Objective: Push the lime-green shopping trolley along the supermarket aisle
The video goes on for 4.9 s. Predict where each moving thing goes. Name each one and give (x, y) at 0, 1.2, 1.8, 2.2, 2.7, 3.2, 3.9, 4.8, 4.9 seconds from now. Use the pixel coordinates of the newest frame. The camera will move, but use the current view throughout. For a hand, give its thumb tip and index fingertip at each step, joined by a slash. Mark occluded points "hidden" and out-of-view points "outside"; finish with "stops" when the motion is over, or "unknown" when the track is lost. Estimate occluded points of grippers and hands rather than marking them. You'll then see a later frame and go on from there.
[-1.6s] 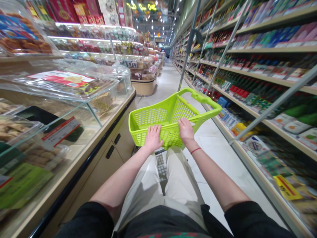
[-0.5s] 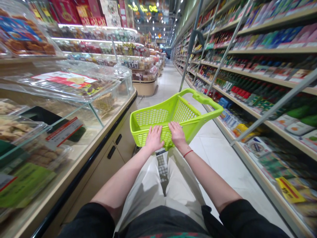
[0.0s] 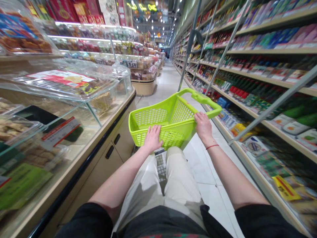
left hand: (162, 140)/(160, 126) (162, 140)/(161, 126) (162, 140)/(161, 126) (162, 140)/(161, 126) (161, 140)/(160, 126) (162, 140)/(160, 126) (161, 141)/(161, 126) (156, 141)/(154, 126) (155, 141)/(153, 126)
right hand: (198, 123)/(192, 116) (184, 126)/(180, 119) (187, 127)/(181, 120) (176, 128)/(172, 120) (177, 125)/(173, 122) (173, 127)/(169, 122) (193, 124)/(188, 118) (187, 126)/(182, 120) (185, 125)/(182, 120)

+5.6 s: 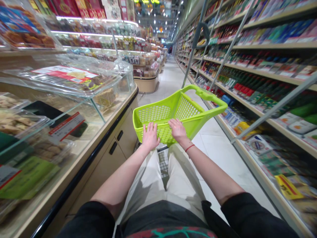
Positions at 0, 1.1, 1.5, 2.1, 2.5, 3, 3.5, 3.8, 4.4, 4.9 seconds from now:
right hand: (173, 128)/(167, 122) (193, 123)/(187, 115) (172, 127)/(167, 120) (198, 121)/(192, 114) (172, 127)/(168, 121) (191, 123)/(186, 116) (172, 126)/(168, 120) (165, 129)/(159, 123) (184, 123)/(180, 117) (165, 129)/(159, 123)

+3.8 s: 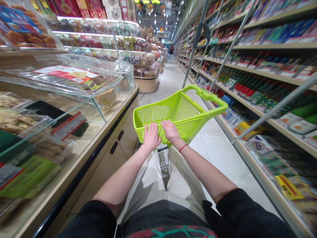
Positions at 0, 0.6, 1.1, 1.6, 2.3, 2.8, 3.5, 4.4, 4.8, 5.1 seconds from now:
left hand: (159, 137)/(157, 124) (159, 137)/(156, 124) (159, 137)/(156, 124) (159, 137)/(156, 124) (158, 137)/(155, 124) (152, 137)/(148, 124) (152, 137)/(149, 125) (151, 137)/(148, 125) (148, 137)/(146, 125) (146, 136)/(146, 126)
right hand: (166, 129)/(160, 123) (185, 123)/(180, 117) (166, 129)/(160, 122) (189, 122)/(184, 117) (169, 127)/(165, 121) (168, 127)/(165, 121) (178, 126)/(174, 119) (173, 128)/(169, 121) (159, 130)/(155, 123) (149, 131)/(144, 125)

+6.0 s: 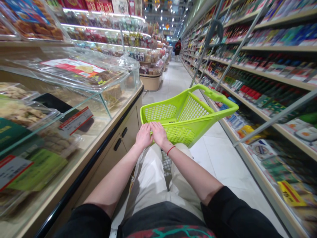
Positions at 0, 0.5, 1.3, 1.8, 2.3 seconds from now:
right hand: (153, 130)/(149, 123) (176, 127)/(172, 120) (173, 128)/(167, 121) (159, 129)/(155, 122) (177, 129)/(170, 122)

